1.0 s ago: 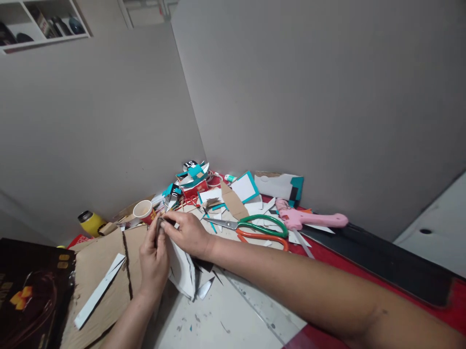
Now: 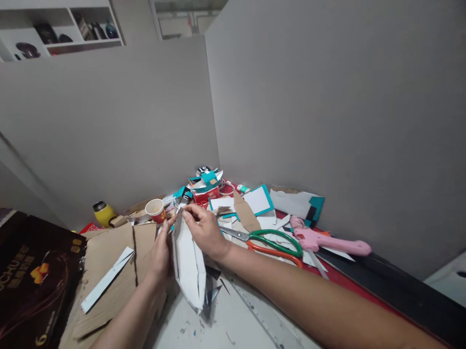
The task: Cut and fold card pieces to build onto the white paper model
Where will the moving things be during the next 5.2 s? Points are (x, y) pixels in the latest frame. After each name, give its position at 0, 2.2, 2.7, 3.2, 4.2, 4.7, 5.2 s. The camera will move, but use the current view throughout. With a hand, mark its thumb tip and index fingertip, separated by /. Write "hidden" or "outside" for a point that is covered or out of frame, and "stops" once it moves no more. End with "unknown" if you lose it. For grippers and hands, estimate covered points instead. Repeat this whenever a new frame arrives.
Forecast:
white boat-shaped paper model: (189, 262) (161, 242) (160, 242) (164, 243) (185, 252) stops
right hand: (183, 213)/(179, 214) (165, 259)/(170, 223) (173, 261)/(168, 226) (180, 258)/(170, 226) (191, 207)/(183, 198) (186, 208)/(180, 206) (207, 233)/(209, 228)

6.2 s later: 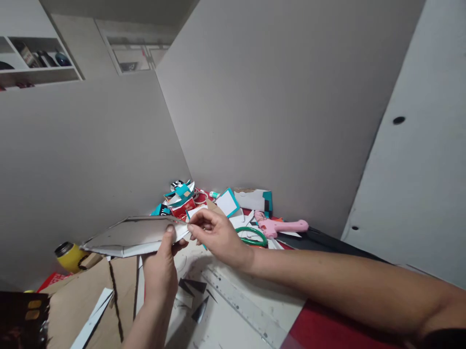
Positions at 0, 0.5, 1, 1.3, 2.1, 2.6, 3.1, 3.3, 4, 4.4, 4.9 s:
white boat-shaped paper model: (136, 236) (143, 236) (127, 237) (117, 236) (123, 235) (127, 233) (137, 229) (137, 230) (141, 228) stops
scissors with green and orange handles: (248, 236) (231, 243) (226, 244) (230, 244) (226, 256) (228, 256) (226, 259) (225, 261) (226, 261) (226, 262) (234, 261)
left hand: (172, 226)/(172, 229) (183, 229)/(180, 232) (164, 227)/(164, 229) (150, 226)/(151, 227) (154, 228)/(152, 225) (155, 230)/(157, 228) (160, 232)/(157, 224) (161, 232)/(159, 224) (164, 231)/(160, 223) (166, 232)/(162, 225) (166, 231)/(165, 228)
right hand: (190, 226)/(191, 226) (256, 247)/(253, 249) (246, 245)/(242, 242) (234, 255)/(234, 252) (224, 272)/(239, 273) (224, 271)/(239, 273) (222, 276)/(243, 277) (221, 279)/(247, 280) (222, 281)/(248, 281) (223, 282)/(246, 286) (235, 279)/(254, 284)

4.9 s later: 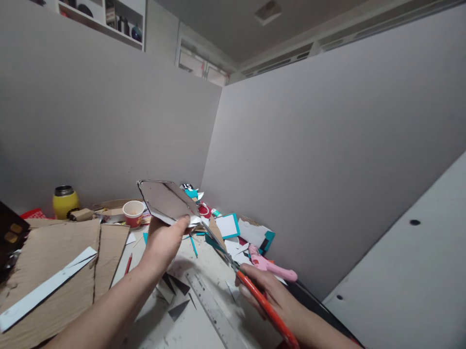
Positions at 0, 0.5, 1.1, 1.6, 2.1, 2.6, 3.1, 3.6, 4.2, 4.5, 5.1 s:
white boat-shaped paper model: (167, 201) (169, 204) (173, 208) (174, 209) (171, 209) (175, 212) (166, 207) (155, 196) (145, 195) (149, 199) (157, 191)
scissors with green and orange handles: (237, 270) (237, 270) (237, 269) (238, 271) (238, 273) (236, 270) (238, 273) (220, 266) (239, 262) stops
left hand: (188, 215)/(184, 212) (187, 216)/(186, 214) (189, 218)/(190, 216) (193, 220)/(192, 221) (195, 221)/(188, 213) (197, 222)/(190, 213) (194, 219)/(190, 218) (190, 211)/(186, 213) (184, 204)/(182, 206) (185, 205)/(181, 203) (173, 203)/(165, 216)
right hand: (236, 286)/(251, 297) (236, 282)/(249, 298) (234, 282)/(251, 296) (233, 283)/(253, 295) (235, 285)/(249, 300) (233, 283)/(240, 294) (236, 283)/(246, 297) (227, 275)/(233, 277) (190, 213)/(190, 215) (187, 213)/(190, 212) (191, 207)/(194, 207)

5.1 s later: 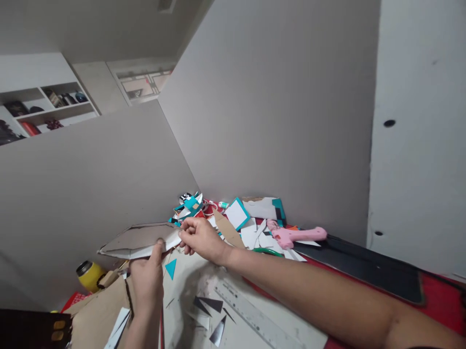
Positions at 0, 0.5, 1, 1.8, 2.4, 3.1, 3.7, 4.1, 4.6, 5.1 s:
white boat-shaped paper model: (140, 240) (165, 231) (201, 290) (204, 301) (204, 294) (206, 293) (203, 291) (196, 280) (193, 269) (191, 260)
left hand: (162, 240)/(162, 256) (162, 238)/(155, 235) (186, 249)/(181, 235) (194, 265)/(196, 262) (191, 260)/(191, 254) (189, 260)/(190, 251) (185, 253)/(190, 253) (178, 247)/(178, 244) (191, 253)/(187, 246) (190, 254)/(191, 251)
right hand: (178, 235)/(180, 234) (188, 218)/(187, 221) (190, 250)/(190, 253) (197, 264)/(193, 269) (197, 263)/(196, 267) (194, 260)/(194, 263) (194, 259)/(191, 260) (195, 264)/(190, 265) (193, 257)/(188, 256) (194, 248)/(192, 247)

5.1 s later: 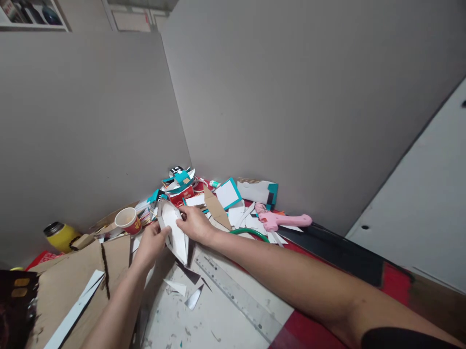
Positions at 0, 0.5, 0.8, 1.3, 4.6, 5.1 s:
white boat-shaped paper model: (174, 232) (179, 233) (180, 233) (182, 233) (151, 275) (151, 275)
right hand: (179, 221)/(176, 219) (173, 220)/(176, 210) (172, 220)/(177, 208) (174, 215)/(178, 209) (288, 340)/(277, 345) (293, 335)/(275, 337)

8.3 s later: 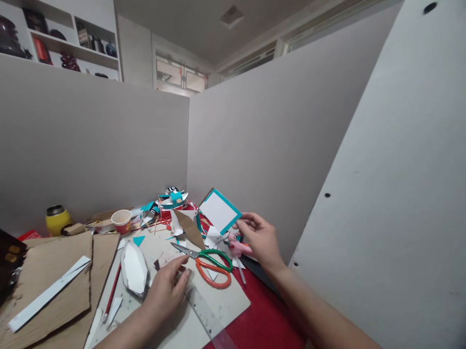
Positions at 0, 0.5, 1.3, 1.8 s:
white and teal flattened card box: (214, 214) (194, 263) (200, 284) (207, 260)
left hand: (189, 271)/(190, 258) (175, 251)/(180, 240) (191, 275)/(196, 259) (182, 251)/(190, 255)
right hand: (236, 219)/(237, 218) (219, 302)/(209, 295) (213, 253)/(204, 234) (212, 245)/(202, 237)

